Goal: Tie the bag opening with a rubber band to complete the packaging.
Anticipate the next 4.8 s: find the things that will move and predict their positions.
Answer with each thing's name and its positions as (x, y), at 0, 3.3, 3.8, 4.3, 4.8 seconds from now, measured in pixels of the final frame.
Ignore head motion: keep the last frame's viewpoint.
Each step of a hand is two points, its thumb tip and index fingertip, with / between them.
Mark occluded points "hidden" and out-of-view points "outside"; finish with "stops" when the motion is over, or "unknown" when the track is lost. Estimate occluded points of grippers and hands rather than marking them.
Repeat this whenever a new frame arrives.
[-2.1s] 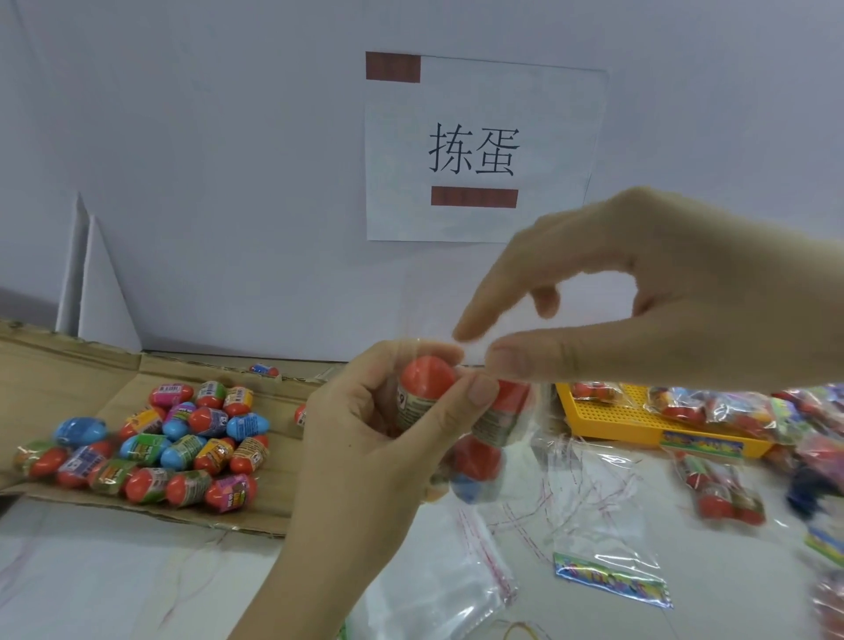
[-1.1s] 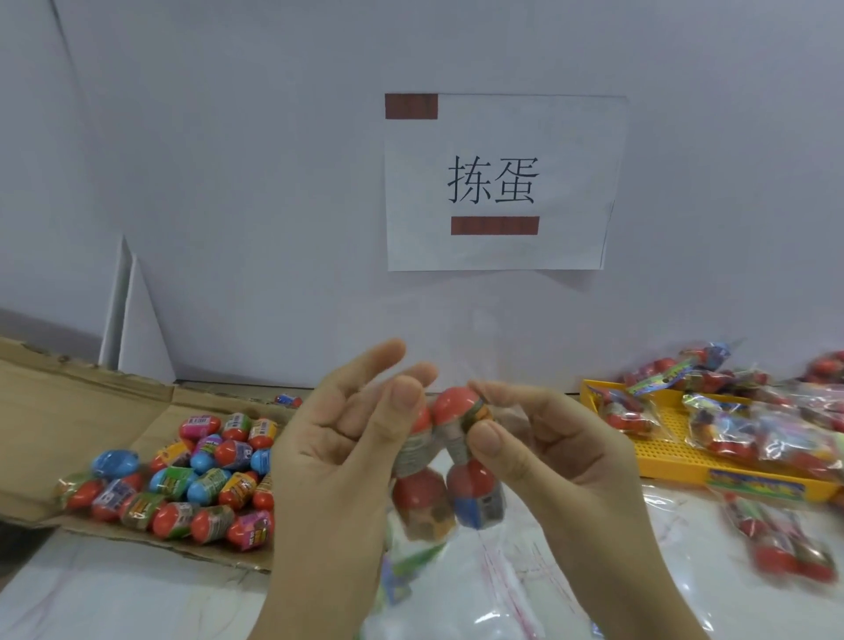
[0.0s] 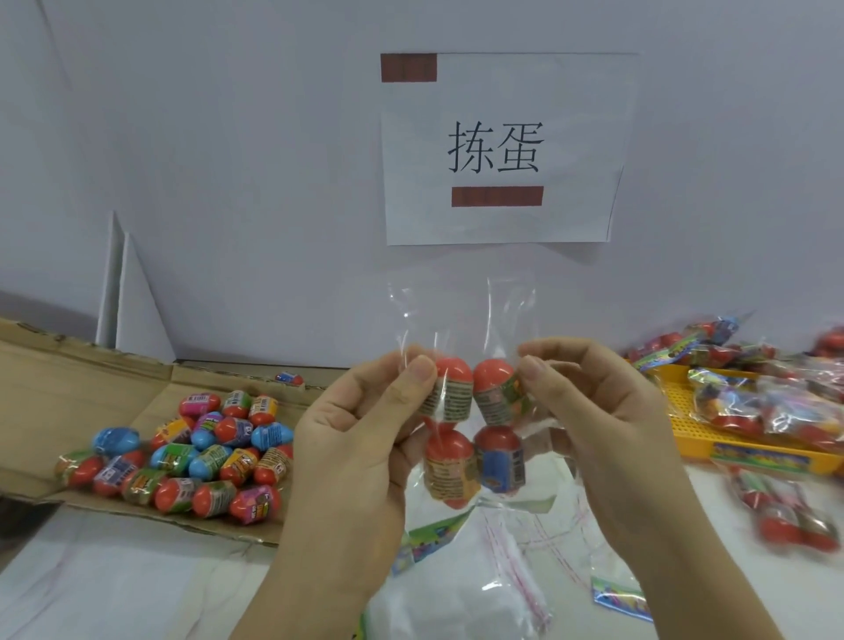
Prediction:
clear bag of four toy eggs: (472, 429) (507, 466) (506, 469) (513, 459) (503, 459)
right hand: (527, 376)/(510, 365) (555, 396)/(576, 395) (553, 407)/(583, 386) (582, 393)/(572, 375) (544, 383)/(567, 317)

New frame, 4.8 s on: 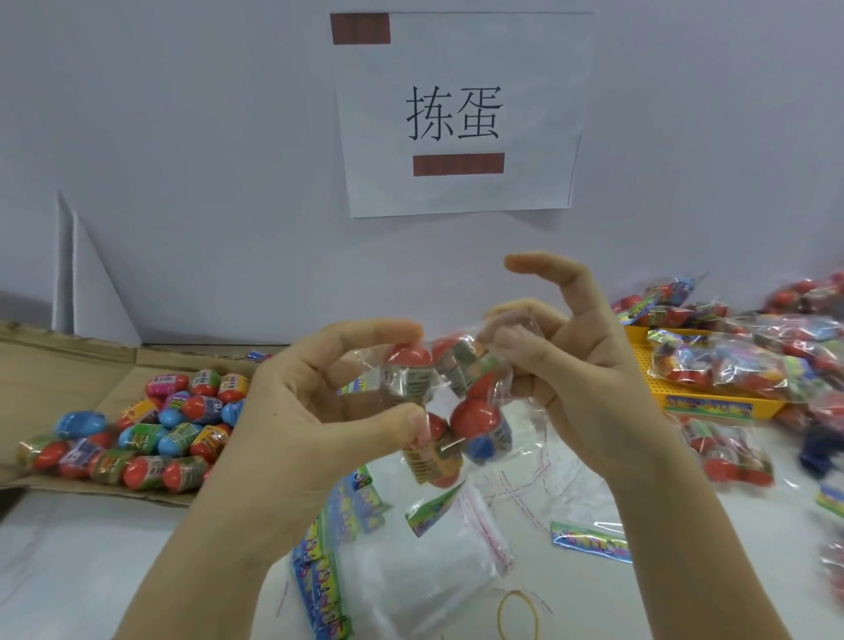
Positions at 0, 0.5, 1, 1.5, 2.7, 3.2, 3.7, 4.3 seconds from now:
clear bag of four toy eggs: (446, 406) (469, 431) (474, 441) (438, 441) (428, 507) (425, 504) (429, 507) (430, 510)
left hand: (426, 442)/(422, 335) (448, 438)/(449, 343) (469, 447)/(477, 347) (387, 367)/(414, 356) (385, 455)/(393, 437) (380, 450)/(400, 443) (378, 459)/(400, 484) (375, 476)/(397, 497)
right hand: (486, 335)/(505, 270) (481, 362)/(463, 325) (501, 311)/(495, 295) (485, 369)/(472, 363) (466, 456)/(461, 442) (466, 463)/(459, 449) (472, 464)/(471, 459) (471, 462)/(472, 467)

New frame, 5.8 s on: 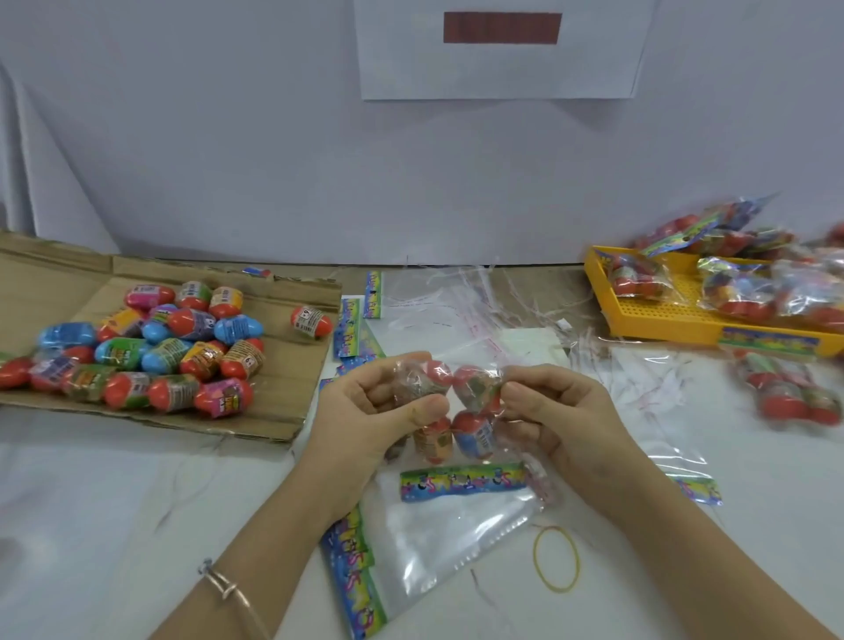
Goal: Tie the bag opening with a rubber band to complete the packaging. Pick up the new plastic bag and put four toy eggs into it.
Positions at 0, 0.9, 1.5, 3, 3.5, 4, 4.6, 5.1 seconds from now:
clear bag of four toy eggs: (452, 420) (452, 385) (465, 408) (448, 366) hidden hidden hidden hidden
clear plastic bag with colorful header: (433, 538) (433, 538) (433, 538) (433, 538) hidden hidden (389, 520) (397, 531)
left hand: (447, 417)/(439, 361) (418, 389)/(416, 357) (441, 402)/(441, 373) (410, 406)/(426, 374) unknown
right hand: (506, 402)/(494, 379) (488, 383)/(468, 357) (488, 397)/(472, 386) (480, 397)/(476, 383) unknown

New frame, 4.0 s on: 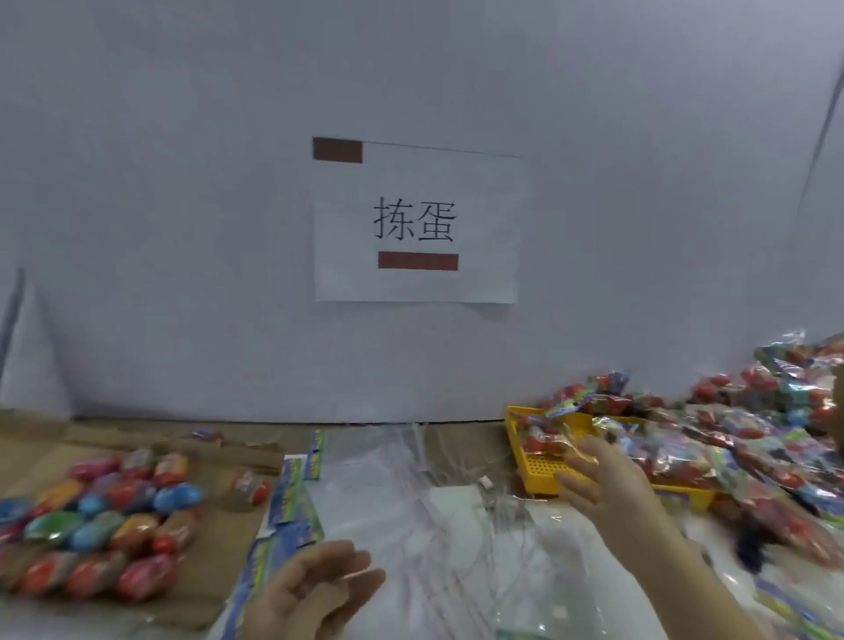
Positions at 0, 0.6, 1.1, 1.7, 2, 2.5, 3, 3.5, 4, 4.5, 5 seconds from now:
clear plastic bag with colorful header: hidden outside outside outside (302, 600) (197, 606) (72, 596) (186, 636) (231, 628) stops
red toy egg with pink wrapper: (148, 577) (148, 577) (148, 577) (148, 577) (148, 577) (148, 577) (236, 512) (350, 430) (341, 445) (305, 508) (292, 509)

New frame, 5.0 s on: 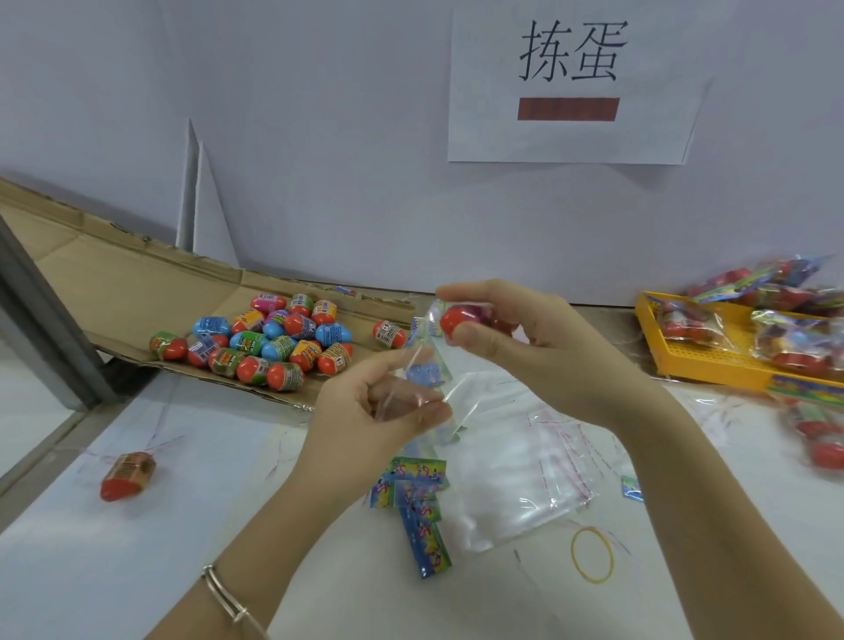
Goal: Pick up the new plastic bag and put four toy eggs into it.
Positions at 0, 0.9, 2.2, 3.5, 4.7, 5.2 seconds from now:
clear plastic bag with colorful header: (429, 396) (433, 423) (423, 365) (436, 361) (435, 358) (405, 354)
red toy egg with pink wrapper: (464, 322) (431, 375) (400, 381) (402, 366) (400, 359) (370, 353)
red toy egg with green wrapper: (390, 334) (390, 334) (390, 334) (390, 334) (390, 334) (404, 302)
left hand: (446, 411)/(431, 352) (454, 394)/(449, 332) (408, 366)/(423, 349) (402, 358)/(420, 342) (421, 362)/(427, 343) (390, 357)/(400, 339)
right hand: (449, 327)/(435, 298) (425, 358)/(412, 358) (402, 356)/(395, 356) (414, 364)/(417, 349) (415, 371)/(422, 385) (408, 368)/(403, 371)

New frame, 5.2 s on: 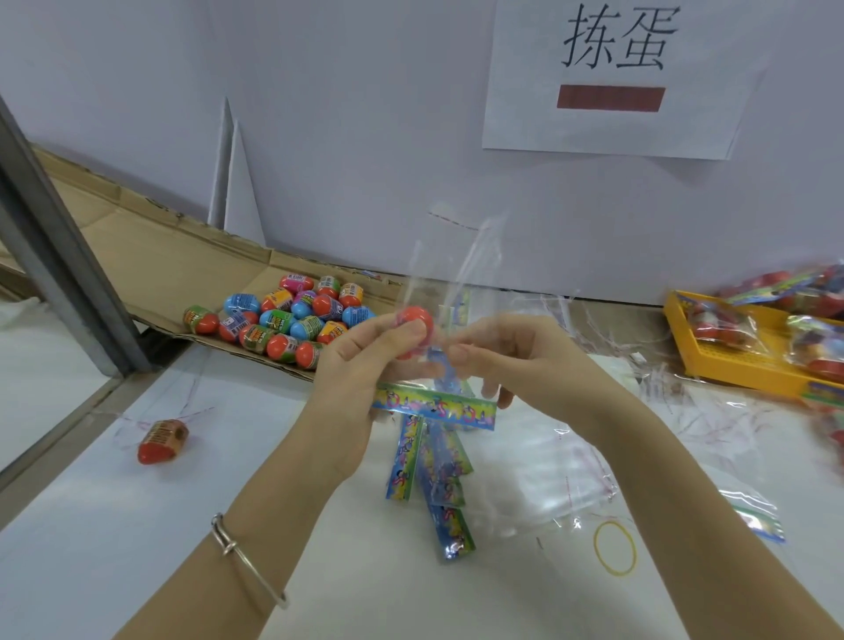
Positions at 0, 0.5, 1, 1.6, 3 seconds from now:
clear plastic bag with colorful header: (442, 337) (369, 303) (419, 315) (452, 336) (478, 338)
red toy egg with pink wrapper: (413, 331) (339, 307) (385, 327) (423, 338) (445, 347)
red toy egg with green wrapper: (439, 273) (468, 227) (499, 177) (471, 282) (483, 360)
left hand: (428, 337)/(436, 322) (353, 305)/(362, 304) (405, 328)/(404, 313) (444, 354)/(442, 321) (461, 358)/(464, 323)
right hand: (446, 350)/(437, 354) (431, 335)/(412, 291) (496, 170)/(514, 126) (471, 280)/(448, 267) (459, 325)/(461, 327)

